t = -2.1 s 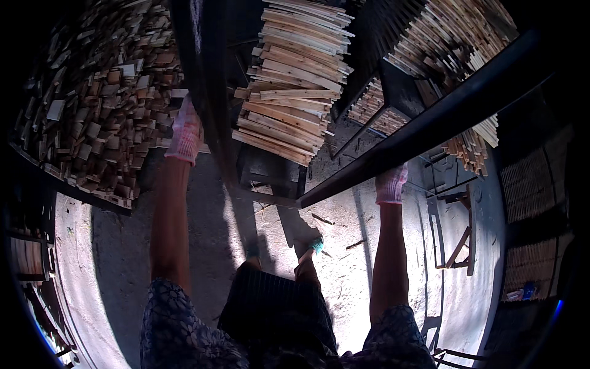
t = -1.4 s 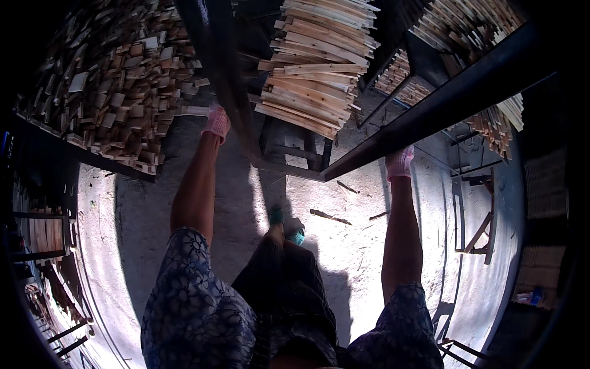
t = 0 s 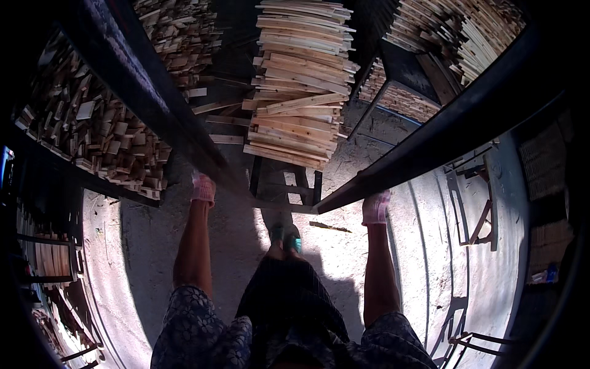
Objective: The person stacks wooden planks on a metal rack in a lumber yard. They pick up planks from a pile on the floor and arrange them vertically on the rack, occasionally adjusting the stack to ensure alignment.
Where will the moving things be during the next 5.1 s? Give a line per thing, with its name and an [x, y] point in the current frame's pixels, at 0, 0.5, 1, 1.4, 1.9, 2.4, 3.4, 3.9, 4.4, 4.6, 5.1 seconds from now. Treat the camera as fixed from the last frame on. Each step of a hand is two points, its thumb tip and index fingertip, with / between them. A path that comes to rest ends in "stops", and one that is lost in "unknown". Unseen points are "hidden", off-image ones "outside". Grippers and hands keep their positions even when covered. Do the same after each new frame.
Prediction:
metal rack cart loaded with planks: [295, 125] [293, 132] [295, 161] [288, 155] [301, 142] [317, 125] [358, 115] stops
wooden sawhorse bench: [486, 203] [486, 203] [486, 203] [486, 203] [486, 203] [486, 203] [486, 203] [486, 203] [486, 203] [486, 203] [499, 186]
left hand: [205, 159]/[208, 151] [205, 227]/[206, 217] [174, 237]/[185, 227] [179, 241]/[187, 233] [183, 230]/[189, 220] [252, 276]/[256, 277] [442, 240]/[439, 242] [443, 228]/[438, 229] [462, 214]/[460, 218] [468, 195]/[466, 198] [465, 230]/[467, 233]
right hand: [380, 180]/[371, 173] [376, 253]/[362, 250] [376, 269]/[374, 261] [369, 266]/[365, 259] [363, 259]/[362, 251] [360, 298]/[357, 292] [414, 335]/[409, 335] [472, 279]/[469, 281] [483, 246]/[480, 247] [492, 236]/[489, 238] [489, 208]/[490, 211]

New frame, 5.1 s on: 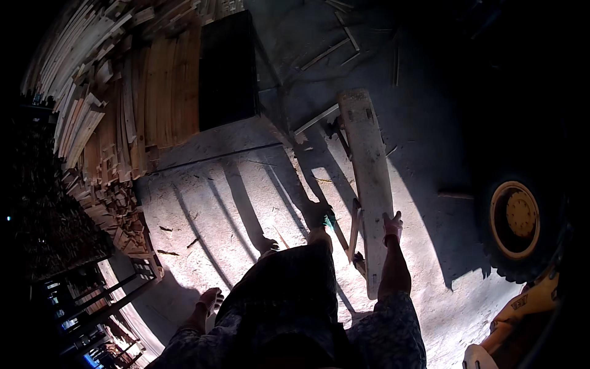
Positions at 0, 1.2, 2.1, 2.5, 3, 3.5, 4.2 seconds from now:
wooden sawhorse bench: [372, 184] [323, 222] [186, 243] [161, 231] [168, 206] [158, 206] [158, 206]
left hand: [218, 289]/[220, 294] [236, 309]/[241, 309] [178, 289]/[182, 288] [158, 267]/[163, 265] [153, 261]/[159, 260] [118, 258]/[123, 255] [77, 201]/[81, 198]
right hand: [383, 213]/[397, 213] [355, 259]/[355, 252] [200, 249]/[205, 237] [169, 227]/[177, 221] [178, 203]/[178, 187] [116, 206]/[115, 195] [123, 178]/[119, 158]

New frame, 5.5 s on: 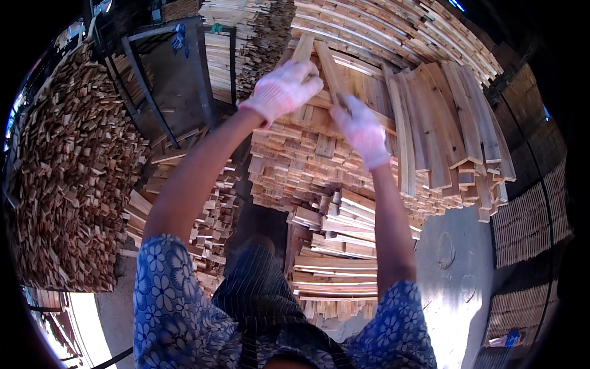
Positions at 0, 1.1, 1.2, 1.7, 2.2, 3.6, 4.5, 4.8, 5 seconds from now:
pale wooden plank: [298, 69] [294, 64] [296, 58] [293, 67] [294, 75] [285, 65] stops
tan wooden plank: [332, 78] [399, 116] [402, 118] [387, 105] [353, 85] [305, 67] stops
wooden plank with dark knot: hidden hidden hidden hidden hidden [405, 110] [411, 121] [403, 119] [378, 92]
left hand: [315, 84]/[309, 73] [297, 91]/[298, 74] [297, 90]/[297, 72] [297, 83]/[288, 74] [288, 83]/[277, 85] [295, 79]/[278, 78] [295, 79]/[278, 79] [295, 80]/[277, 79] [300, 78]/[282, 78]
right hand: [334, 108]/[341, 96] [389, 147]/[406, 131] [389, 149]/[406, 132] [376, 128]/[389, 112] [335, 97]/[347, 93] [402, 144]/[411, 127] [408, 137]/[411, 124] [399, 132]/[410, 110] [374, 108]/[384, 89]

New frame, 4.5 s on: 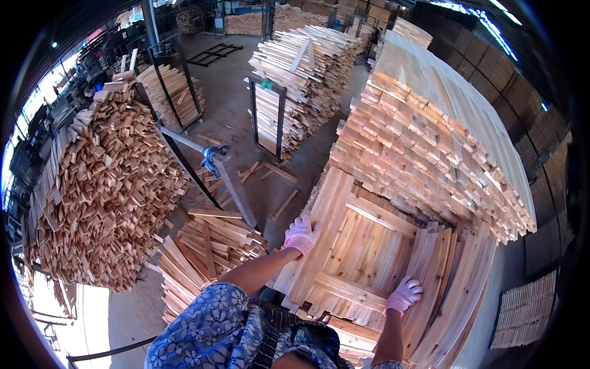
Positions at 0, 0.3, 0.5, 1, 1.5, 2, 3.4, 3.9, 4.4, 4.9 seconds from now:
wooden plank with dark knot: [412, 277] [400, 283] [386, 261] [339, 251] stops
reddish wooden plank: hidden hidden hidden [405, 295] [405, 295] [395, 288] [346, 252] stops
yellowish wooden plank: hidden hidden hidden [420, 292] [420, 292] [420, 292] [420, 292] [410, 291] [386, 274] [369, 272]
narrow cream wooden plank: hidden hidden hidden hidden hidden hidden hidden hidden [400, 268] [396, 282]
right hand: [404, 288]/[413, 275] [392, 290]/[414, 271] [377, 271]/[396, 253] [335, 234]/[345, 228] [434, 285]/[451, 281] [391, 296]/[399, 283] [399, 274]/[421, 267] [403, 285]/[428, 271] [384, 268]/[408, 255] [359, 263]/[381, 250]

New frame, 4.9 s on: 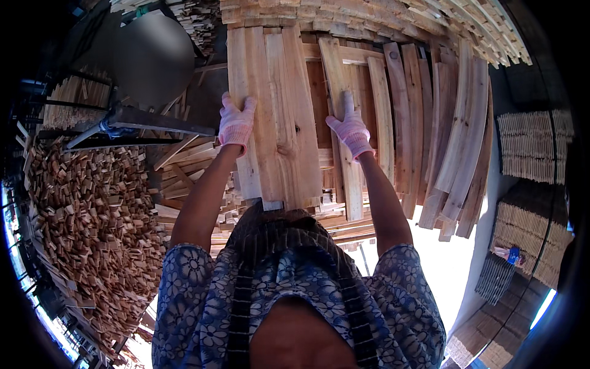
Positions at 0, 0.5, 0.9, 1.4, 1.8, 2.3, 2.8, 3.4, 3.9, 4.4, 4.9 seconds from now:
yellowish wooden plank: [343, 125] [321, 119] [321, 119] [321, 115] [313, 139] hidden hidden hidden hidden hidden hidden
narrow cream wooden plank: [383, 125] [383, 125] [380, 123] [387, 127] [362, 117] [319, 113] [321, 121] stops
knotty brown wooden plank: [400, 115] [400, 115] [400, 115] [400, 115] [400, 115] [400, 115] [400, 115] [400, 115] [407, 123] [397, 128] [379, 131]
left hand: [253, 98]/[224, 95] [252, 98]/[223, 95] [256, 103]/[229, 88] [337, 120]/[338, 100] [311, 126]/[304, 85] [197, 71]/[176, 59] [239, 95]/[220, 94] [244, 92]/[225, 89] [239, 76]/[222, 85] [241, 75]/[224, 84] [245, 75]/[227, 83]
right hand: [328, 117]/[347, 92] [308, 96]/[327, 80] [365, 102]/[378, 81] [379, 123]/[392, 103] [349, 112]/[363, 91] [313, 101]/[320, 88] [336, 147]/[343, 118] [366, 154]/[377, 129] [398, 133]/[410, 110] [378, 138]/[393, 117] [370, 132]/[389, 115]

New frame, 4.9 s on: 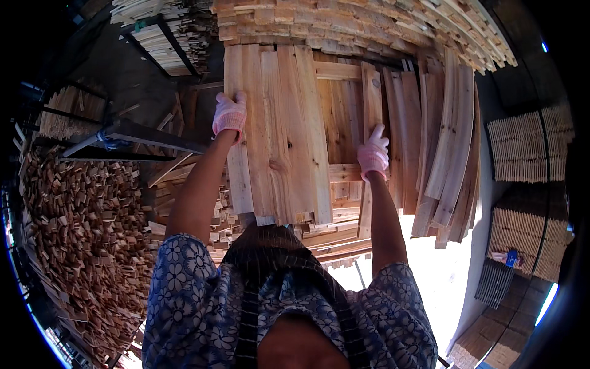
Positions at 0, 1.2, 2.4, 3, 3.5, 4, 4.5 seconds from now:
knotty brown wooden plank: [372, 143] [328, 120] [335, 131] stops
greyish wooden plank: [445, 127] [445, 127] [446, 133] [377, 120] [372, 120] [378, 138] [349, 131]
bunch of curved wooden planks: [463, 143] [463, 143] [466, 151] [409, 134] [441, 155] [440, 158] [437, 161]
left hand: [240, 91]/[222, 100] [246, 95]/[227, 102] [231, 135]/[220, 126] [248, 134]/[230, 114] [386, 135]/[368, 125] [394, 148]/[389, 146] [366, 138]/[341, 118]
right hand: [362, 146]/[381, 128] [334, 119]/[337, 116] [455, 150]/[480, 155] [392, 164]/[413, 143] [422, 173]/[447, 161] stops

